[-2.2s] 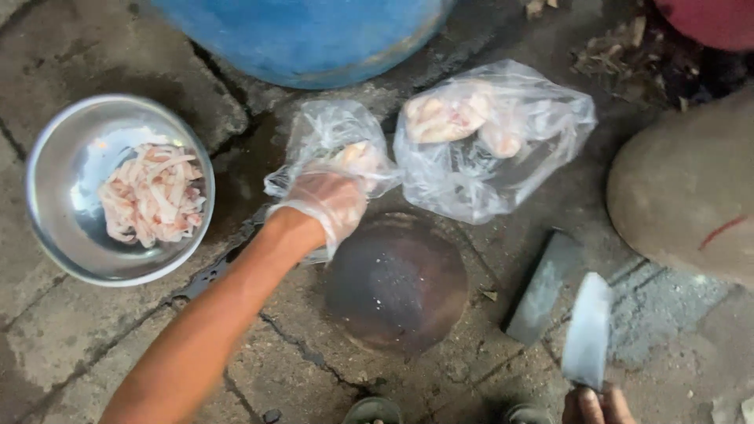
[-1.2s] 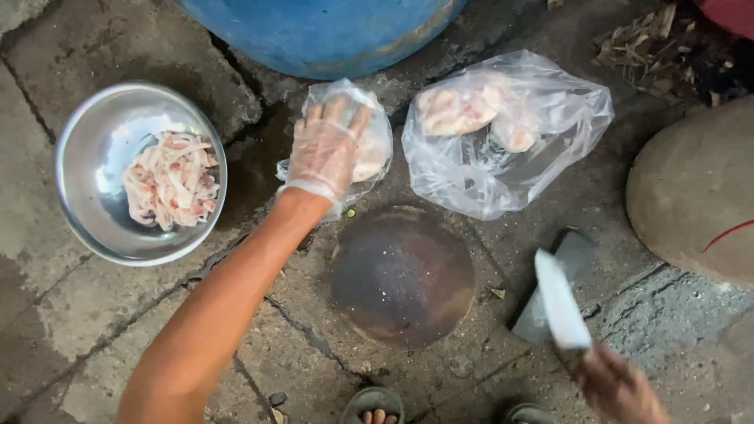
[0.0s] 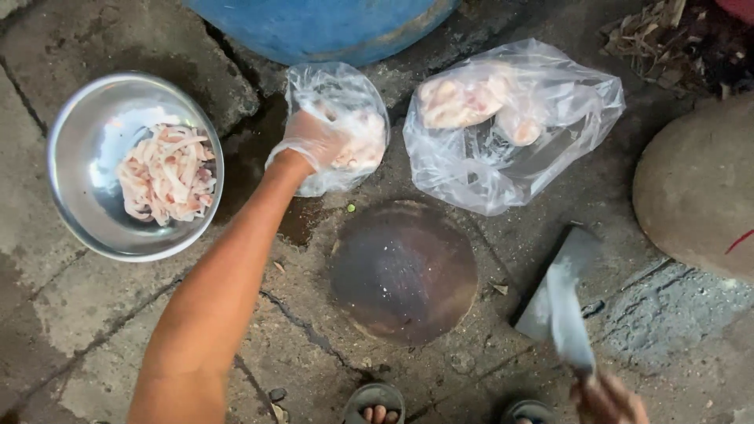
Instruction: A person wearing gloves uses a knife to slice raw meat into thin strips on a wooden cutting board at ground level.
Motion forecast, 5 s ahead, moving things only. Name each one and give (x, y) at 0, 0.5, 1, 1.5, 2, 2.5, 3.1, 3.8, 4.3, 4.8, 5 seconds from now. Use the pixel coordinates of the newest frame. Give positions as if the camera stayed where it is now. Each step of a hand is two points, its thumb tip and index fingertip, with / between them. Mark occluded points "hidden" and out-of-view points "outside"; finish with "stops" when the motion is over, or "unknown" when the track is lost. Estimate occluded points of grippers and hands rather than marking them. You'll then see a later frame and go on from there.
kitchen knife with black handle: (570, 327) (561, 362) (565, 298) (568, 242) (597, 252) (565, 330) (577, 357) (589, 318) (601, 328) (552, 359) (493, 322)
small scrap of raw meat: hidden hidden hidden hidden hidden hidden hidden hidden (344, 162) (415, 273) (422, 260)
small clear plastic bag: (336, 124) (336, 122) (333, 119) (346, 144) (325, 124) (336, 139) (341, 143) (344, 150) stops
ragged pink chunk of raw meat: (363, 141) (363, 138) (362, 126) (331, 128) (350, 142) (356, 140) (380, 152) (380, 162) (380, 169) stops
left hand: (331, 132)/(333, 144) (341, 157)/(354, 130) (367, 146)/(357, 132) (332, 151)/(325, 122) (349, 172)/(340, 134) (354, 157)/(341, 122) (380, 163)/(357, 138) (378, 190)/(368, 161) (349, 168)/(349, 172) (425, 282)/(417, 279) (421, 257)/(420, 258)
right hand: (588, 383)/(587, 384) (582, 400)/(580, 377) (589, 356)/(584, 330) (606, 296)/(597, 272) (617, 310)/(609, 290) (582, 375)/(574, 380) (577, 412)/(576, 399) (585, 389)/(595, 359) (600, 379)/(611, 406) outside/(566, 409) (516, 403)/(527, 379)

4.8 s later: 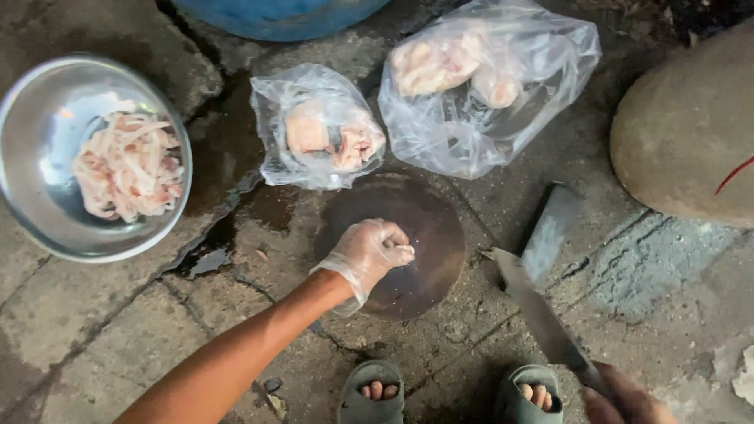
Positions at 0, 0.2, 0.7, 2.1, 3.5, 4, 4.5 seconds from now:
kitchen knife with black handle: (544, 320) (484, 291) (456, 284) (429, 316) (446, 278) (439, 278) (439, 279)
small scrap of raw meat: (402, 250) (408, 236) (421, 246) (413, 236) (410, 223) (410, 229) (415, 230)
left hand: (413, 258)/(404, 255) (407, 233)/(406, 234) (419, 251)/(423, 244) (402, 219)/(413, 219) (394, 223)/(404, 202) (401, 227)/(406, 220) (409, 227)/(413, 231)
right hand: (573, 383)/(561, 367) (513, 367)/(521, 343) (463, 344)/(448, 332) (430, 374)/(418, 372) (451, 344)/(449, 340) (450, 343)/(451, 342) (447, 342)/(449, 335)

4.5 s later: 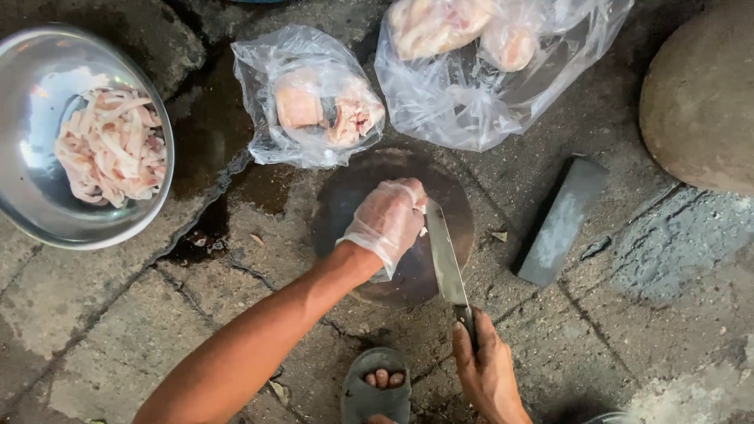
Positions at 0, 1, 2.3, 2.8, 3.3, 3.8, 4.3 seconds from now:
kitchen knife with black handle: (447, 261) (467, 263) (421, 263) (418, 248) (423, 268) (415, 256) (409, 269)
small scrap of raw meat: (421, 210) (423, 211) (410, 214) (407, 209) (401, 218) stops
left hand: (414, 206)/(418, 210) (418, 210)/(422, 213) (399, 224)/(398, 207) (398, 225)/(400, 209) (404, 236)/(401, 201) (395, 224)/(397, 220) (393, 226)/(396, 210)
right hand: (456, 329)/(457, 321) (470, 333)/(468, 332) (432, 341)/(437, 295) (431, 328)/(432, 279) (430, 352)/(438, 302) (421, 343)/(431, 296) (405, 348)/(420, 304)

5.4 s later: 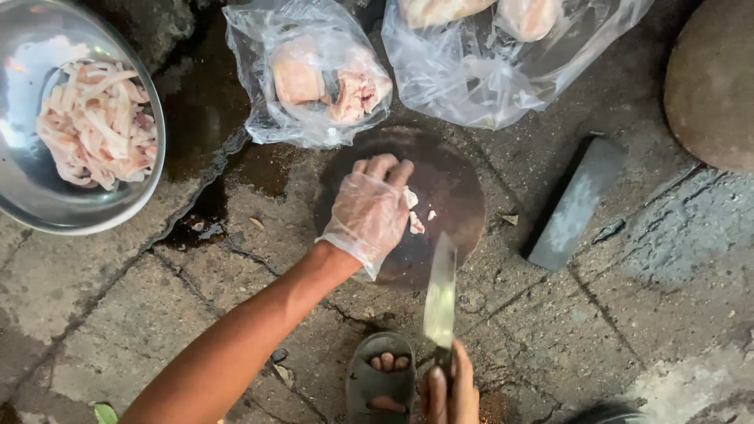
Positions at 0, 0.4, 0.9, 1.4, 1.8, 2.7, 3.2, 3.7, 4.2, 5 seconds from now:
kitchen knife with black handle: (441, 300) (419, 266) (440, 266) (408, 281) (421, 273) (458, 265) (452, 258) (442, 259) (452, 257) (450, 258)
small scrap of raw meat: (410, 200) (417, 225) (381, 212) (391, 218) hidden hidden hidden hidden hidden hidden
ragged pink chunk of raw meat: (359, 92) (359, 92) (359, 92) (359, 92) (359, 92) (359, 92) (332, 98) (358, 93) (330, 97) (330, 89)
left hand: (403, 199)/(408, 165) (423, 229)/(421, 205) (387, 211)/(391, 201) (400, 227)/(401, 209) (50, 148)/(13, 100) (320, 90)/(329, 71) (302, 120)/(320, 98) (332, 78)/(349, 74) (318, 68)/(310, 47) (328, 60)/(325, 43)
right hand: (436, 367)/(444, 333) (420, 336)/(425, 302) (437, 338)/(440, 306) (417, 347)/(414, 314) (425, 354)/(426, 318) (453, 335)/(458, 306) (447, 331)/(456, 300) (439, 332)/(446, 299) (448, 331)/(457, 298) (444, 330)/(454, 298)

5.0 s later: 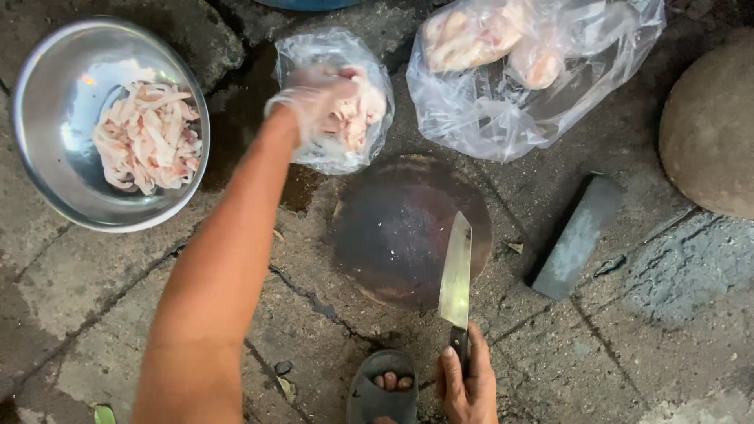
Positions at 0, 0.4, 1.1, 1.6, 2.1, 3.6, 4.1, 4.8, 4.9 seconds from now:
kitchen knife with black handle: (456, 278) (433, 261) (395, 184) (475, 271) (448, 283) (443, 290) (470, 287) (459, 299) (461, 296)
long fatty piece of raw meat: (349, 92) (338, 87) (333, 118) (429, 227) (427, 225) (425, 227) (445, 214) (465, 248) (464, 243)
left hand: (359, 92)/(357, 78) (337, 106)/(348, 85) (335, 127)/(341, 115) (418, 219)/(414, 192) (414, 227)/(418, 211) (421, 233)/(418, 227) (443, 233)/(442, 230) (455, 250)/(452, 256) (451, 256)/(456, 252)
right hand: (448, 347)/(458, 317) (433, 331)/(437, 298) (407, 252)/(410, 218) (481, 351)/(488, 316) (459, 347)/(470, 316) (450, 353)/(453, 326) (466, 354)/(471, 325) (456, 355)/(458, 330) (458, 356)/(461, 329)

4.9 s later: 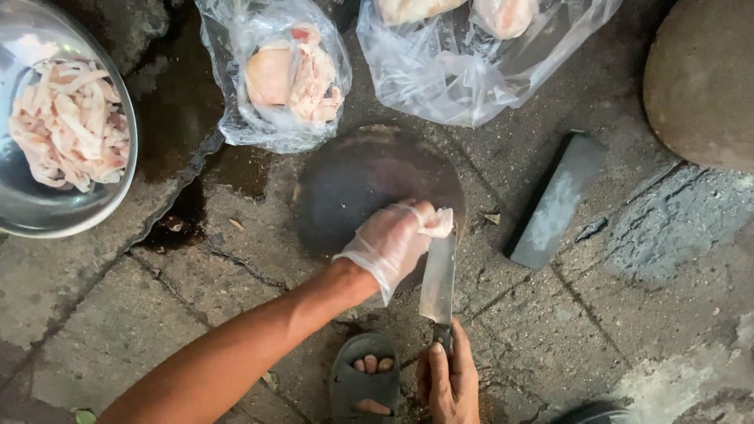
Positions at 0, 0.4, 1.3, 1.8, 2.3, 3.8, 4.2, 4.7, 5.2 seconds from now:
kitchen knife with black handle: (438, 278) (436, 272) (423, 273) (427, 272) (413, 280) (394, 273) (405, 259) stops
long fatty piece of raw meat: (437, 223) (394, 212) (392, 204) (395, 201) (405, 203) (367, 189) (371, 186) (370, 213) (370, 211)
left hand: (424, 238)/(429, 233) (397, 215)/(405, 203) (406, 215)/(401, 202) (402, 220)/(404, 191) (413, 215)/(416, 192) (351, 128)/(345, 117) (367, 210)/(373, 181) (350, 206)/(377, 178) (350, 213)/(345, 202)
right hand: (437, 342)/(441, 311) (435, 346)/(443, 313) (423, 346)/(430, 313) (425, 345)/(433, 313) (419, 347)/(421, 312) (402, 339)/(402, 312) (411, 328)/(414, 296) (413, 334)/(420, 300) (431, 334)/(437, 294)

